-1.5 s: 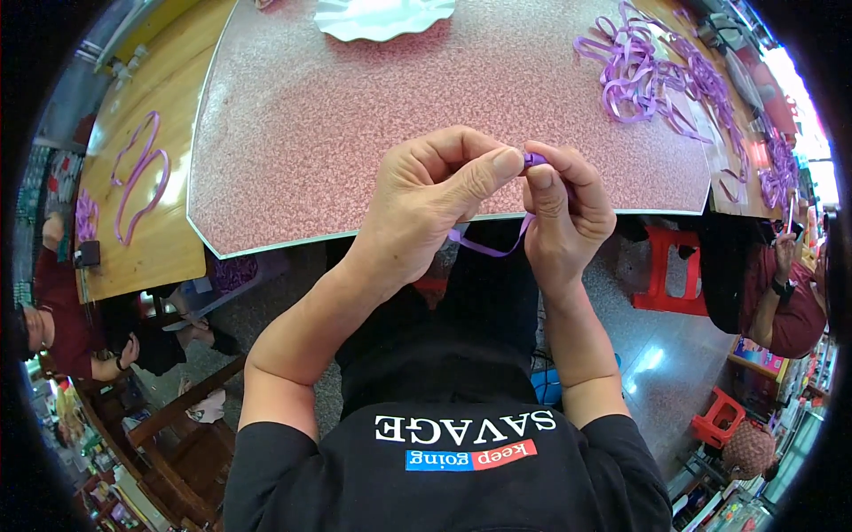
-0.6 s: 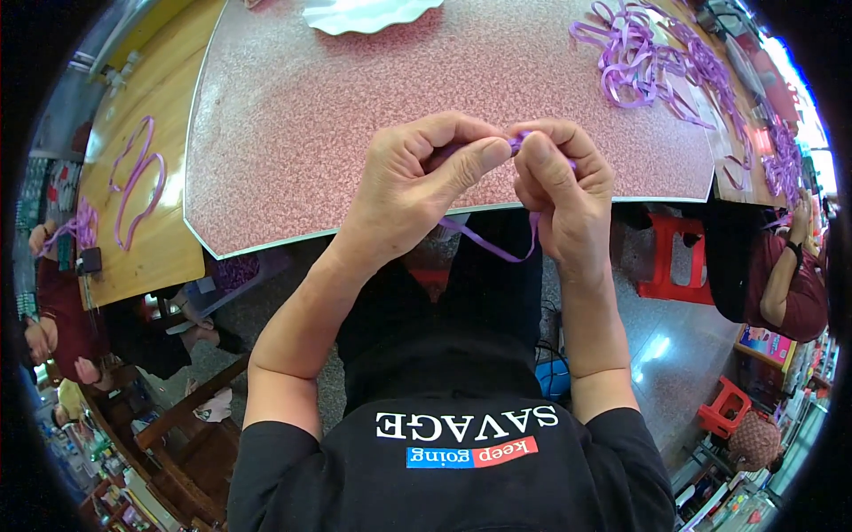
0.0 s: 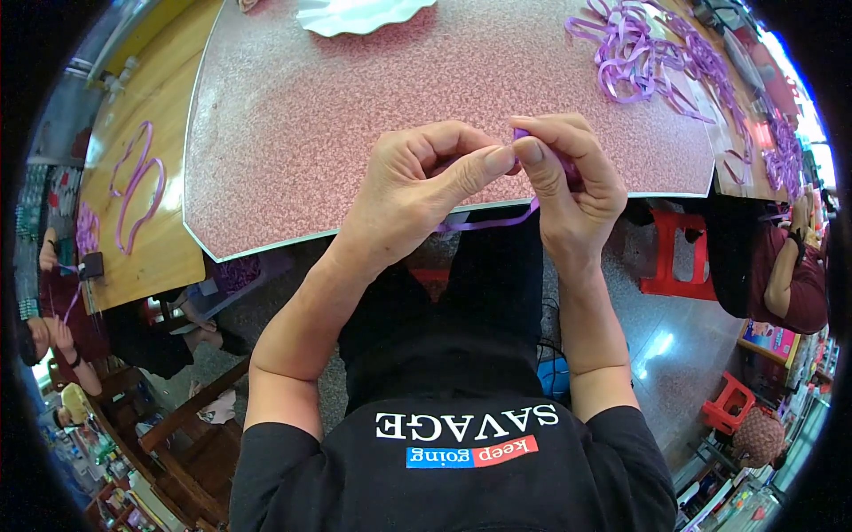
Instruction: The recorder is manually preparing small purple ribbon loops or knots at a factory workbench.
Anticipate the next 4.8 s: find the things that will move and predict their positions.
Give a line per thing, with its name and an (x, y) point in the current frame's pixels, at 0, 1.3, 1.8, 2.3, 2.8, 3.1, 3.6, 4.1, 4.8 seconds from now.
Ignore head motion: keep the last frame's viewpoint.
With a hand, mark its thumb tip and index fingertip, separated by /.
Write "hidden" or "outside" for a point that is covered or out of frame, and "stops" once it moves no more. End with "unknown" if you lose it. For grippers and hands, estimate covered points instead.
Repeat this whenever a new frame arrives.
purple ribbon loop: (516, 193) (505, 165) (510, 161) (505, 186) (519, 155) (527, 166) (525, 169) (523, 177) (531, 175)
left hand: (504, 159)/(508, 161) (489, 157)/(493, 162) (498, 171)/(494, 161) (497, 196)/(484, 180) (494, 161)/(506, 155) (508, 168)/(519, 168) (509, 181)/(509, 169) (509, 181)/(512, 183) (515, 170)/(519, 195)
right hand: (520, 147)/(520, 125) (516, 166)/(502, 153) (515, 169)/(514, 157) (508, 195)/(514, 176) (509, 160)/(529, 143) (513, 168)/(533, 150) (541, 174)/(523, 152) (528, 186)/(526, 161) (541, 186)/(528, 165)

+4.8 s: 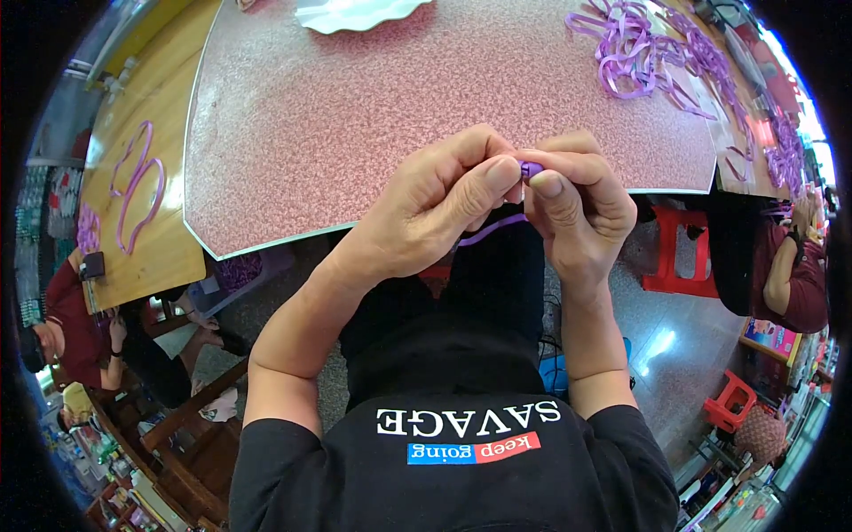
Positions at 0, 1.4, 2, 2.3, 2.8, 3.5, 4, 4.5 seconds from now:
purple ribbon loop: (528, 170) (495, 148) (486, 128) (488, 136) (494, 140) (496, 146) (482, 128) (483, 159)
left hand: (512, 165)/(517, 191) (487, 134)/(490, 153) (476, 116)/(489, 142) (467, 111)/(486, 153) (480, 114)/(479, 174) (486, 127)/(489, 155) (469, 113)/(476, 149) (463, 130)/(477, 168)
right hand: (539, 181)/(526, 160) (500, 157)/(503, 142) (492, 138)/(487, 121) (497, 147)/(487, 128) (505, 149)/(494, 132) (501, 153)/(505, 134) (487, 137)/(492, 118) (491, 171)/(499, 146)

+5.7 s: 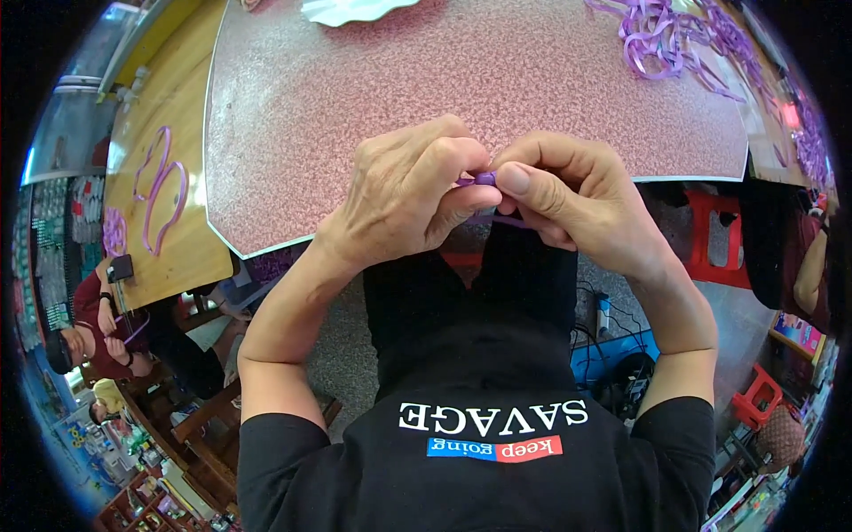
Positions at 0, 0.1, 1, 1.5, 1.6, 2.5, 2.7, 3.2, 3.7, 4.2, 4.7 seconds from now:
purple ribbon loop: (485, 178) (490, 176) (500, 183) (499, 180) (500, 184) (484, 167) (479, 170) (475, 185) (471, 191) (460, 201) (469, 165)
left hand: (503, 198)/(475, 166) (498, 193)/(476, 165) (485, 174)/(492, 185) (485, 169)/(495, 186) (486, 171)/(498, 184) (466, 144)/(484, 183) (462, 149)/(487, 187) (470, 177)/(495, 188) (491, 190)/(487, 190) (479, 192)/(478, 192) (469, 170)/(489, 168)
right hand: (508, 175)/(492, 187) (512, 177)/(494, 182) (513, 196)/(514, 172) (505, 194)/(512, 169) (505, 198)/(514, 174) (504, 180)/(501, 151) (510, 182)/(507, 160) (500, 198)/(510, 168) (497, 200)/(501, 183) (492, 201)/(491, 182) (498, 180)/(503, 149)

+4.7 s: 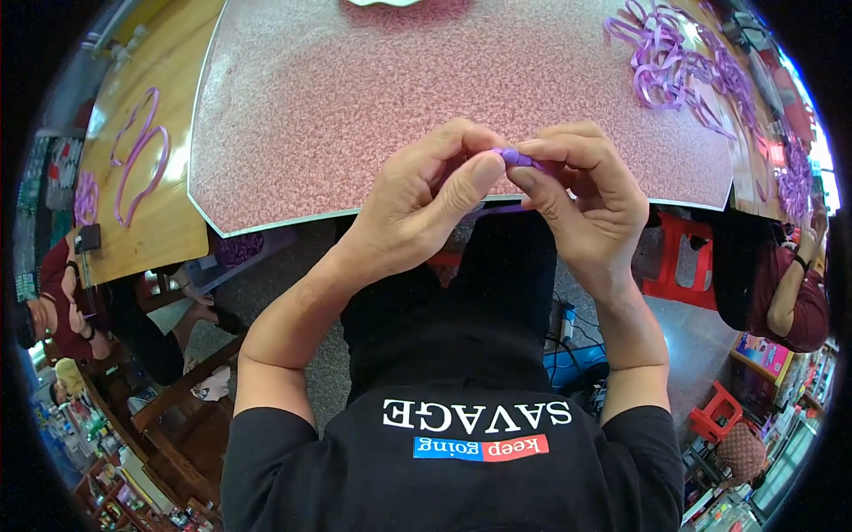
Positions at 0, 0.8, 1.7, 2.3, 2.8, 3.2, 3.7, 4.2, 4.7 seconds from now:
purple ribbon loop: (513, 158) (378, 119) (131, 140) stops
purple ribbon strand: hidden hidden (642, 77) (655, 64) (648, 40) (638, 57) (655, 150) (549, 103) (547, 97)
left hand: (496, 164)/(510, 166) (341, 126)/(346, 97) (422, 110)/(434, 76) (583, 100)/(573, 94) (620, 78)/(609, 68) (600, 57)/(598, 69) (525, 95)/(514, 120) (479, 33)/(483, 81) (474, 85)/(475, 109)
right hand: (518, 178)/(529, 149) (538, 176)/(538, 146) (634, 94)/(638, 88) (649, 50)/(651, 42) (658, 54)/(655, 47) (667, 72)/(658, 61) (533, 112)/(519, 94) (518, 101)/(516, 90) (542, 100)/(534, 84)

